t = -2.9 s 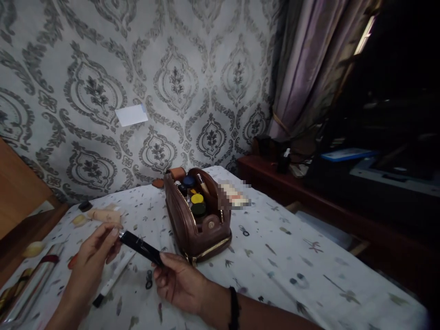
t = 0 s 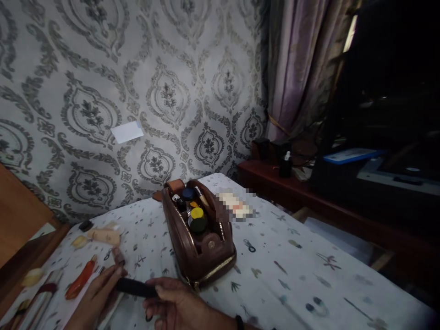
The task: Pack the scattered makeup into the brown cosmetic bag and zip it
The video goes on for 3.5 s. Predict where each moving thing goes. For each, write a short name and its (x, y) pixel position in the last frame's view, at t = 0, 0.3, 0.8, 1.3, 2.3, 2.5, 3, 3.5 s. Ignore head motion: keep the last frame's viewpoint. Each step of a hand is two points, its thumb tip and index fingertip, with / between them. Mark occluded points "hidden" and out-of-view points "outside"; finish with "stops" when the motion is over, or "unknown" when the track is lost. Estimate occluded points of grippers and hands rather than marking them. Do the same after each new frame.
black cosmetic tube with silver cap: (136, 288) (134, 287) (143, 226) (192, 195) (195, 193) (198, 191) (202, 198) (201, 202)
left hand: (124, 274)/(119, 271) (116, 265)/(115, 270) (115, 215)/(115, 214) (178, 184)/(179, 181) (183, 181)/(183, 179) (187, 181)/(188, 179) (195, 193)/(197, 190) (196, 198)/(198, 197)
right hand: (155, 285)/(147, 282) (154, 286)/(149, 280) (159, 266)/(149, 286) (159, 265)/(149, 287) (158, 268)/(148, 289) stops

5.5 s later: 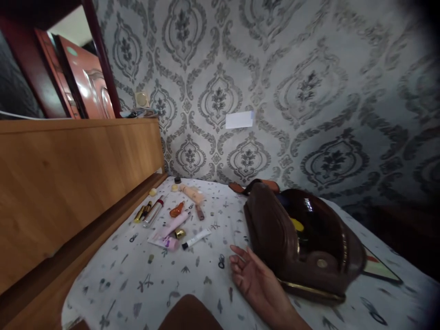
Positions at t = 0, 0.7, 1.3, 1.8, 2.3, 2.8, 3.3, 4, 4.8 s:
cream tube with white cap: (197, 197) (197, 197) (197, 197) (194, 194) (191, 191) (211, 221) (219, 220) stops
right hand: (243, 249)/(232, 248) (205, 226)/(204, 231) (204, 224)/(200, 229) (207, 223)/(202, 230) (209, 221)/(203, 224) (206, 223)/(208, 221) (208, 226)/(215, 219) (213, 226)/(222, 213) (215, 226)/(221, 214)

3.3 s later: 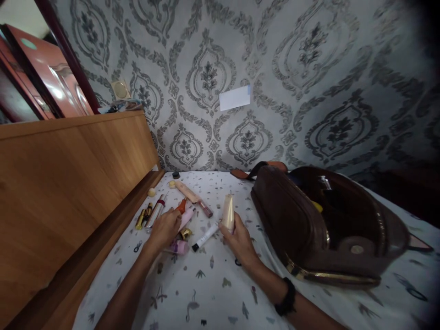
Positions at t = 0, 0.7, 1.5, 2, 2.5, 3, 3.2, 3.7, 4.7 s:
cream tube with white cap: (228, 214) (229, 214) (229, 214) (222, 213) stops
left hand: (178, 219)/(181, 222) (180, 209)/(178, 205) (197, 195)/(202, 185) (162, 208)/(160, 202) unknown
right hand: (218, 223)/(223, 213) (223, 221)/(230, 205) (225, 221)/(230, 206) (227, 224)/(224, 209) (224, 226)/(219, 215) (224, 226)/(220, 215) (223, 226)/(220, 215) (223, 227)/(220, 215) (228, 226)/(222, 216)

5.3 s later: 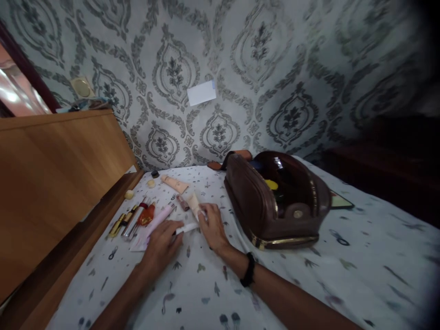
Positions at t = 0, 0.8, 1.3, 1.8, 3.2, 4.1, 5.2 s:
slim white tube with black cap: (186, 228) (184, 229) (189, 229) (198, 226) (201, 232) (222, 191) (301, 175)
left hand: (180, 234)/(184, 228) (176, 224)/(173, 219) (178, 226)/(176, 224) (188, 221)/(185, 223) (194, 241)/(194, 237) (206, 190)/(206, 188) (293, 171)/(298, 167)
right hand: (199, 213)/(195, 208) (197, 235)/(196, 232) (206, 230)/(206, 235) (214, 220)/(213, 232) (214, 222)/(210, 224) (227, 217)/(212, 226) (226, 216)/(211, 227)

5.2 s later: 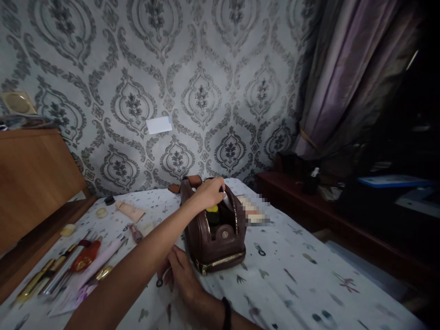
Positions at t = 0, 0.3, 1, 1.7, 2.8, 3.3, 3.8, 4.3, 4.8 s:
left hand: (222, 195)/(225, 192) (222, 199)/(225, 194) (224, 198)/(222, 191) (213, 200)/(223, 191) unknown
right hand: (168, 243)/(158, 256) (167, 244)/(157, 257) (167, 246)/(158, 259) (169, 246)/(159, 260) (162, 245)/(157, 257) stops

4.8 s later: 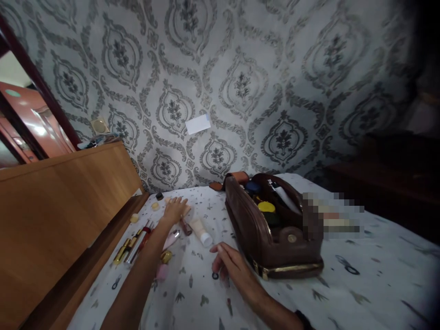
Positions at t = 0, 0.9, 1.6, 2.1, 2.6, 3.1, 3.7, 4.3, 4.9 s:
large beige foundation tube: (183, 208) (176, 211) (185, 233) (194, 282) (193, 288) stops
long pink tube with silver cap: (169, 240) (169, 240) (169, 240) (169, 240) (164, 243) (178, 238) (190, 248) (191, 249) (194, 248)
left hand: (180, 211)/(187, 203) (168, 214)/(178, 204) (179, 236)/(186, 223) (190, 294)/(205, 284) (168, 243)/(168, 237) (173, 218)/(175, 213) (180, 231)/(183, 223) (175, 227)/(182, 226) (175, 226)/(182, 227)
right hand: (216, 243)/(213, 254) (215, 245)/(210, 255) (214, 246)/(209, 257) (213, 247)/(208, 255) (211, 249)/(208, 257) (205, 258)/(204, 260) (206, 256)/(206, 261) (208, 253)/(207, 265) (214, 248)/(212, 266)

